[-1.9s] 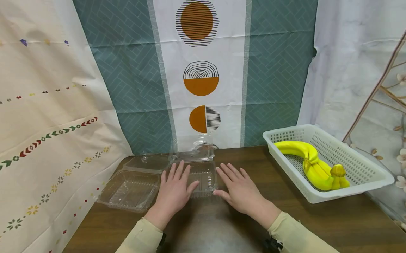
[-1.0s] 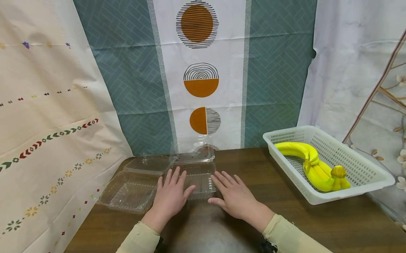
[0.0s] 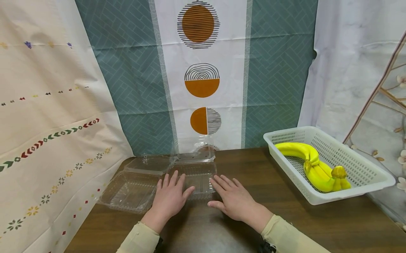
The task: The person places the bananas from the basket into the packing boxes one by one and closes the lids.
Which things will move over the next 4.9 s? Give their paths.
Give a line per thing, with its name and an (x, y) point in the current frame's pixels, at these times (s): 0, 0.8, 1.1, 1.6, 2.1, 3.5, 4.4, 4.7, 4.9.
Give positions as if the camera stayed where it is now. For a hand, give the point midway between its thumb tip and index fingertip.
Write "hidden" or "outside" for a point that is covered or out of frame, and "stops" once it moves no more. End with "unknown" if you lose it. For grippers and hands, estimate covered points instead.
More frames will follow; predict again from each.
clear plastic clamshell box: (195, 174) (195, 174) (196, 174) (199, 174) (204, 173) (222, 173) (229, 173) stops

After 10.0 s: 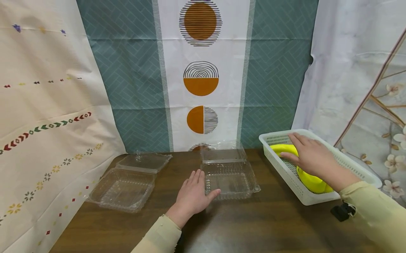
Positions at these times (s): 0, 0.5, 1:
right hand: (285, 145) (292, 141) (293, 140)

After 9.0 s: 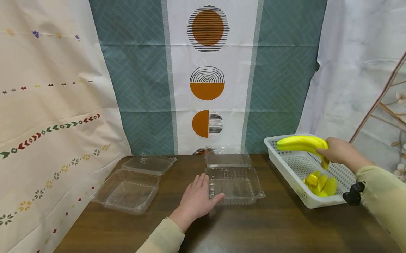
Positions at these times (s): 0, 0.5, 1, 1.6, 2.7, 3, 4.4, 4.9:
yellow banana bunch: hidden (298, 139) (285, 136) (264, 141) (238, 163) (236, 167) (232, 175) (232, 176)

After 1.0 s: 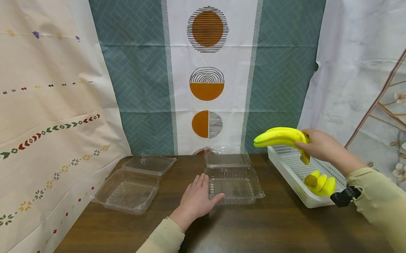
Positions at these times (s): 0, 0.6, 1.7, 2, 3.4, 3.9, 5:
yellow banana bunch: (285, 136) (264, 141) (238, 163) (236, 167) (232, 175) stops
right hand: (297, 142) (276, 145) (248, 167) (245, 169) (240, 175) (240, 175) (244, 165)

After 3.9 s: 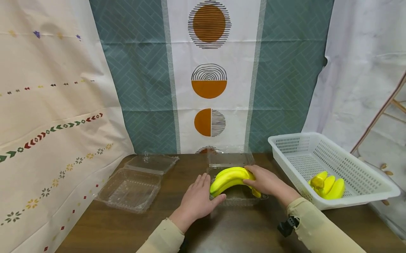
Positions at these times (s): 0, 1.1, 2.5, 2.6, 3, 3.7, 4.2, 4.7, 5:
left hand: (215, 187) (212, 175) (209, 164) unknown
right hand: (242, 175) (247, 165) (250, 162) (250, 162) (251, 162) (249, 162) (249, 161) stops

